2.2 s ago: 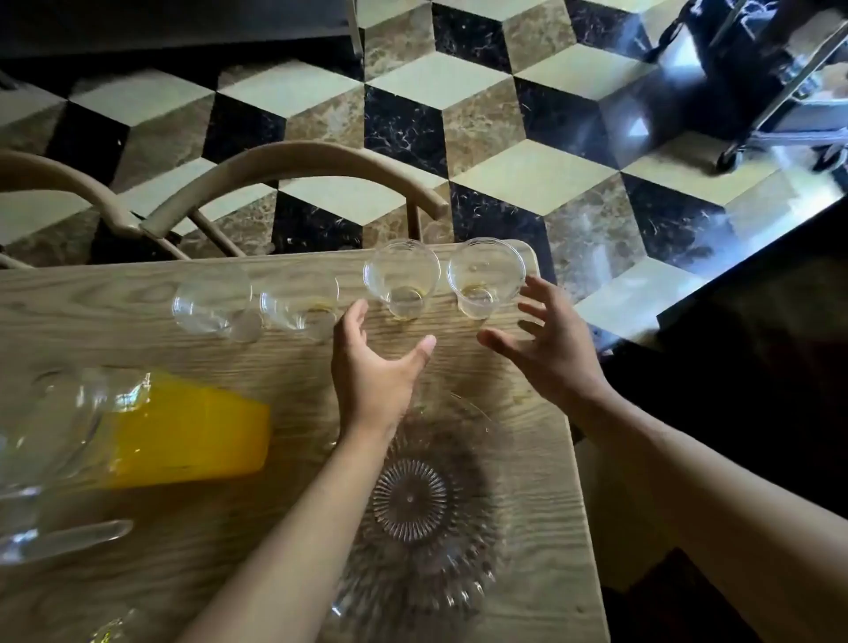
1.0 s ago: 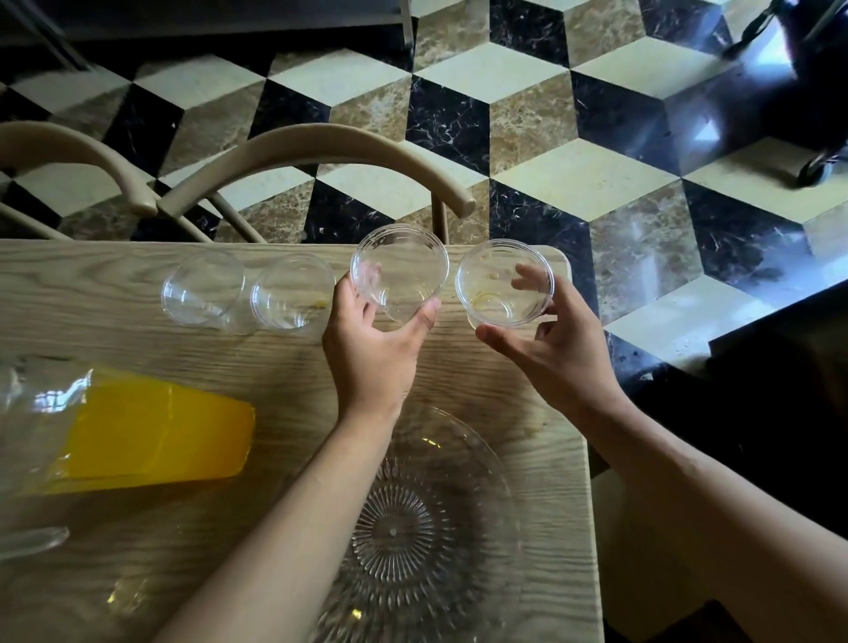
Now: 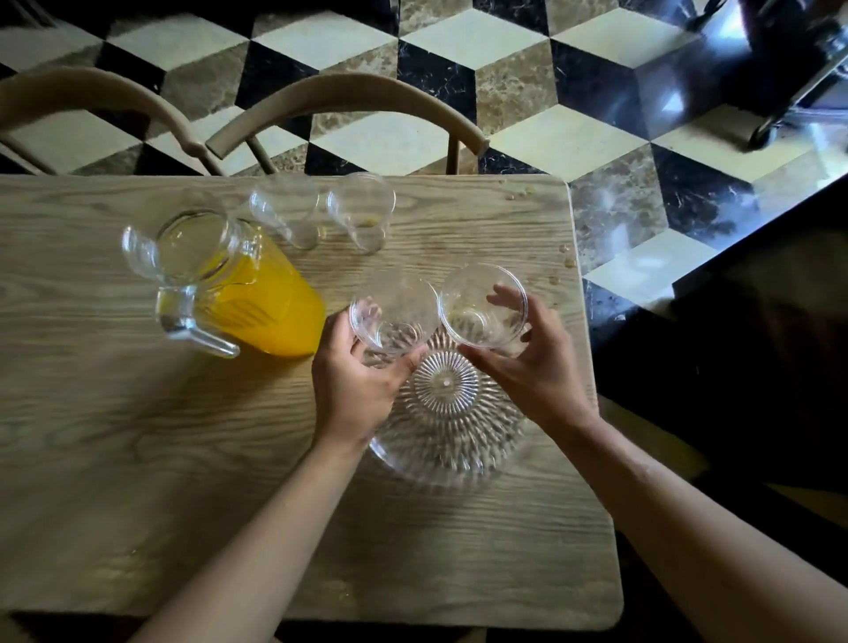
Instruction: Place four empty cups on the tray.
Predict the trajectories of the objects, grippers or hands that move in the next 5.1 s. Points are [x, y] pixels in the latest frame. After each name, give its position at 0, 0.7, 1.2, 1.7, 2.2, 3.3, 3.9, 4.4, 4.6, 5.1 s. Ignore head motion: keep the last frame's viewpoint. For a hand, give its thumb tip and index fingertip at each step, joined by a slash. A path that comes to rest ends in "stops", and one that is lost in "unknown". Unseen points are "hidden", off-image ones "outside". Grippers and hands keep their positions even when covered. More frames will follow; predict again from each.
clear plastic cup: [482, 309] [487, 349] [484, 347] stops
clear plastic cup: [395, 312] [399, 348] stops
clear plastic cup: [362, 209] [362, 209] [362, 209] [362, 209] [362, 209] [362, 209] [365, 206] [363, 193] [362, 172] [379, 30]
clear plastic cup: [288, 209] [288, 209] [288, 209] [288, 209] [288, 209] [288, 209] [293, 205] [279, 185] [260, 153] outside
left hand: [426, 347]/[375, 303] [427, 383]/[378, 332] [422, 392]/[381, 339] [405, 396]/[336, 326] [356, 311]/[271, 223] [212, 234]/[174, 185] [301, 253]/[283, 207] [292, 228]/[280, 190] [275, 202]/[262, 162] [205, 31]/outside
right hand: [461, 349]/[496, 289] [467, 388]/[498, 331] [465, 388]/[504, 322] [468, 398]/[548, 288] [434, 315]/[520, 161] [397, 250]/[432, 176] [372, 256]/[390, 196] [362, 239]/[385, 185] [359, 222]/[389, 166] [372, 119]/[423, 27]

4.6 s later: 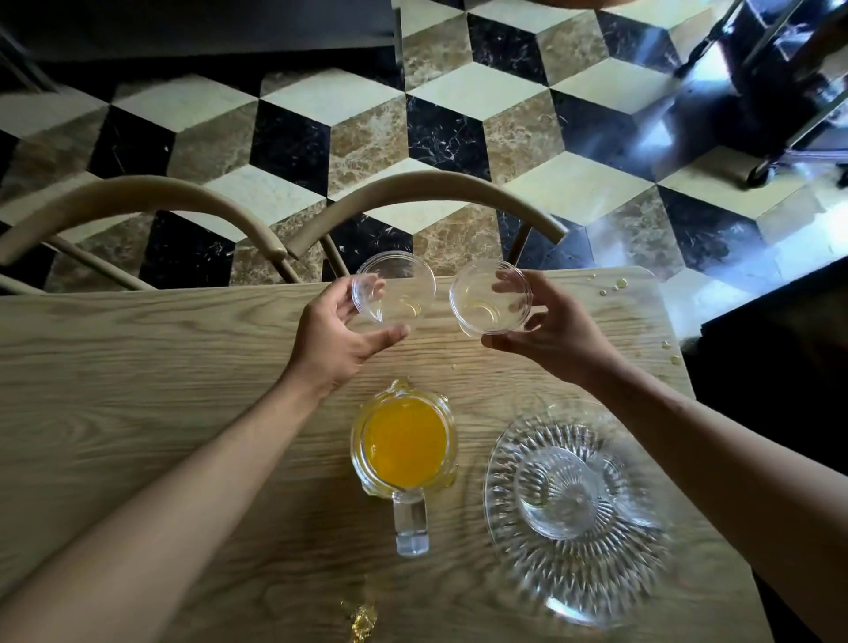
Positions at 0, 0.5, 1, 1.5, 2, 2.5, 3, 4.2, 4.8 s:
clear plastic cup: [490, 298] [620, 245] outside [737, 579] [678, 572] [663, 561] [662, 559] [663, 551] [663, 551]
clear plastic cup: [394, 289] [469, 212] [754, 552] [631, 633] [573, 591] [560, 563] [562, 563] [586, 573] [586, 573]
left hand: [408, 336]/[377, 284] [508, 292]/[429, 188] [769, 616]/[618, 448] [623, 641]/[589, 593] [578, 625]/[529, 554] [563, 607]/[513, 537] [568, 607]/[517, 534] [592, 627]/[513, 533] outside/[518, 616]
right hand: [486, 344]/[501, 280] [612, 324]/[629, 214] [808, 527]/[844, 401] [713, 640]/[716, 520] [658, 619]/[670, 529] [647, 607]/[659, 523] [643, 605]/[657, 519] [657, 620]/[680, 516] outside/[697, 620]

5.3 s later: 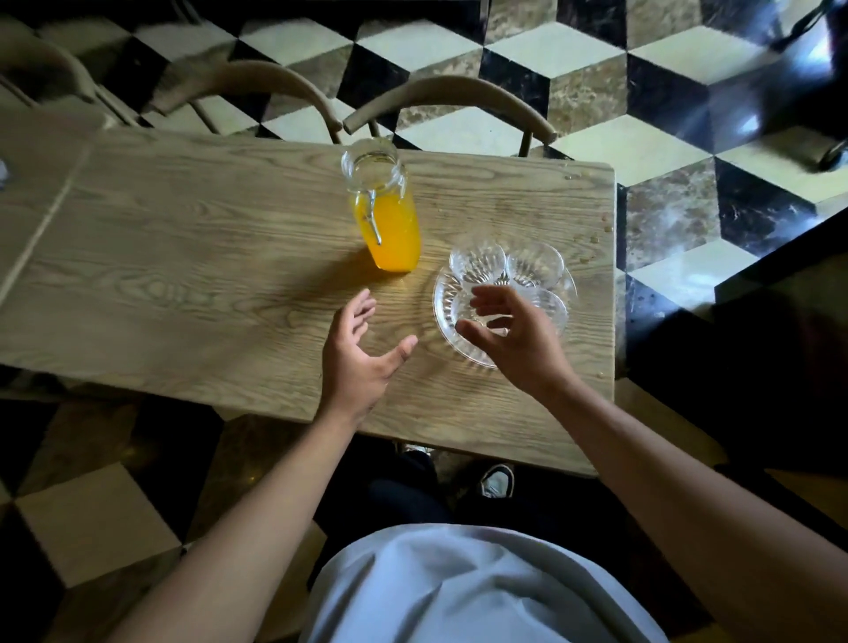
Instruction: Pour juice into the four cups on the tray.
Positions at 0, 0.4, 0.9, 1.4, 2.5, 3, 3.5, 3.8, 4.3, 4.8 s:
glass pitcher of orange juice: [383, 211] [383, 211] [383, 211] [389, 200] [367, 321] [483, 402] [599, 352] [618, 331] [667, 329] [653, 329]
left hand: [415, 334]/[369, 291] [366, 266]/[333, 235] [378, 261]/[381, 200] [387, 258]/[394, 213] [393, 372]/[362, 335] [512, 444]/[468, 405] [623, 406]/[567, 368] [642, 388]/[587, 349] [691, 364]/[621, 350] [671, 375]/[630, 358]
right hand: [454, 321]/[469, 288] [387, 231]/[403, 216] [384, 226]/[381, 232] [377, 221]/[370, 226] [391, 327]/[378, 348] [539, 407]/[521, 428] [656, 353]/[647, 384] [681, 321]/[674, 357] [714, 290]/[715, 323] [679, 284]/[680, 313]

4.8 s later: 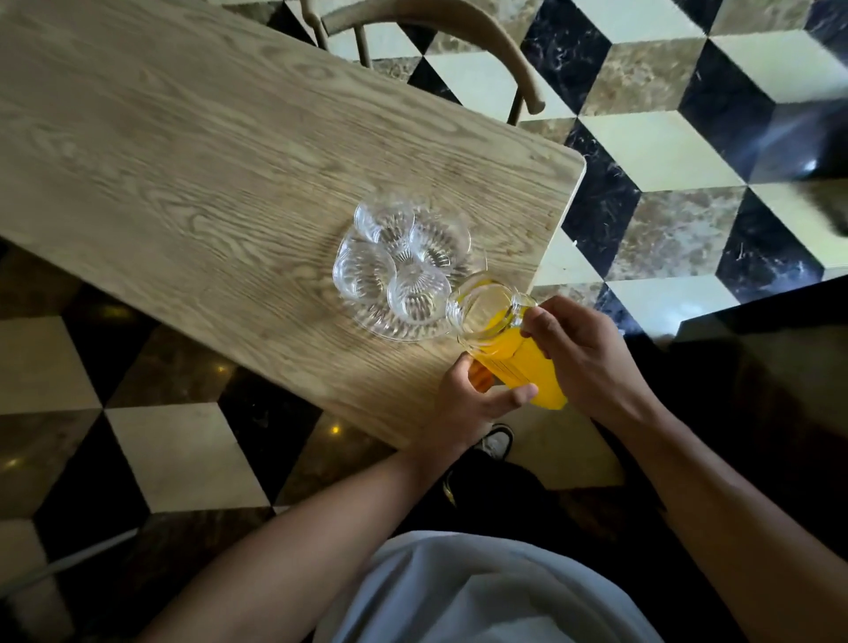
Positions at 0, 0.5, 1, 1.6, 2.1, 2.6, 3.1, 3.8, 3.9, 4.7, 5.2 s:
glass pitcher of orange juice: [507, 342] [500, 336] [500, 336] [498, 342] [498, 342] [499, 343] [504, 343] [508, 342] [509, 342] [507, 341] [502, 323]
left hand: [527, 393]/[503, 364] [526, 374]/[509, 357] [536, 384]/[519, 367] [536, 372]/[517, 377] [533, 375]/[508, 392] [533, 365]/[520, 377] [537, 366]/[519, 376] [538, 364]/[523, 374] [540, 363]/[522, 374] [539, 358]/[518, 375] [520, 348]/[475, 357]
right hand: [527, 303]/[521, 333] [503, 289]/[505, 317] [490, 284]/[506, 314] [469, 277]/[493, 313] [464, 272]/[493, 305] [457, 269]/[487, 302] [456, 266]/[488, 298] [458, 259]/[488, 293] [457, 258]/[487, 294] [457, 256]/[488, 292] [473, 242]/[490, 281]

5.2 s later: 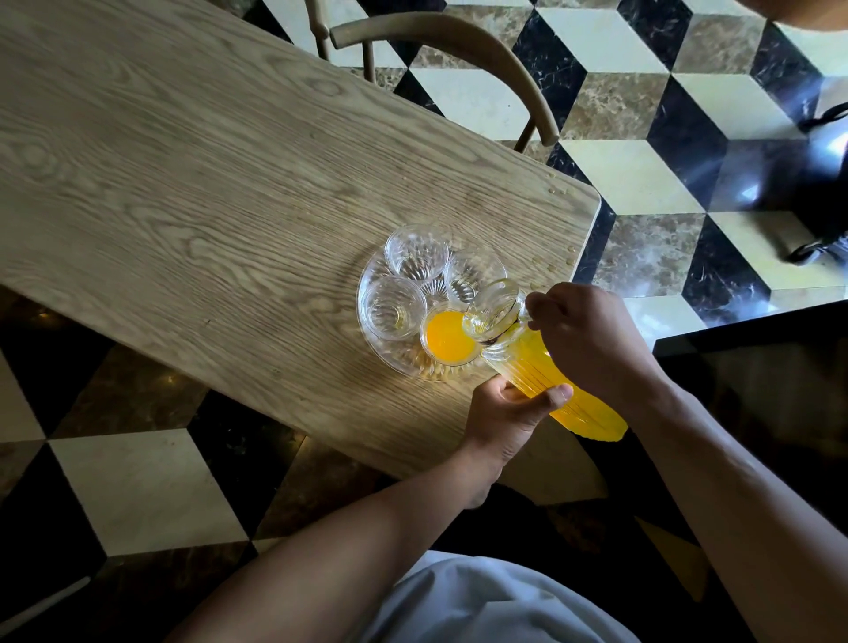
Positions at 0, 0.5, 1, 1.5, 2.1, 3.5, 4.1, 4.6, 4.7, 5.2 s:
glass pitcher of orange juice: [542, 366] [553, 348] [566, 327] [561, 313] [564, 314] [567, 317] [562, 315] [557, 307] [553, 303] [533, 282]
left hand: [569, 396]/[518, 402] [579, 367]/[539, 376] [598, 342]/[550, 371] [602, 325]/[559, 357] [603, 323]/[561, 358] [608, 327]/[564, 354] [597, 328]/[553, 359] [584, 316]/[538, 351] [578, 312]/[537, 349] [558, 289]/[514, 330]
right hand: [533, 292]/[546, 330] [549, 268]/[557, 306] [549, 249]/[575, 284] [533, 237]/[562, 268] [524, 236]/[556, 263] [528, 233]/[559, 262] [529, 233]/[557, 265] [528, 220]/[550, 255] [524, 216]/[543, 252] [491, 194]/[509, 232]

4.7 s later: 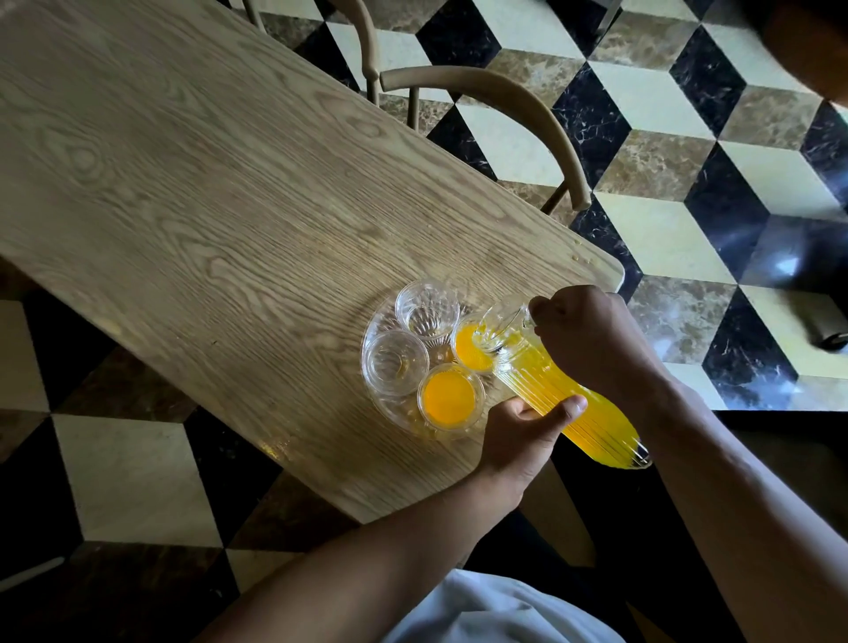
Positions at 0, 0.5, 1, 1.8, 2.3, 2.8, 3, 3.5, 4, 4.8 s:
glass pitcher of orange juice: [558, 388] [539, 365] [524, 357] [516, 348] [515, 347] [517, 351] [518, 351] [518, 349] [520, 350] [492, 402]
left hand: [583, 400]/[535, 428] [564, 375]/[514, 406] [555, 361]/[509, 396] [551, 352]/[530, 383] [547, 351]/[536, 378] [547, 354]/[537, 376] [550, 352]/[538, 378] [556, 352]/[526, 384] [548, 357]/[505, 391] [532, 406]/[501, 428]
right hand: [538, 298]/[554, 336] [507, 273]/[522, 311] [483, 263]/[509, 297] [472, 259]/[496, 288] [469, 261]/[491, 288] [470, 262]/[494, 288] [472, 262]/[493, 288] [475, 258]/[497, 287] [474, 256]/[491, 290] [440, 316]/[469, 343]

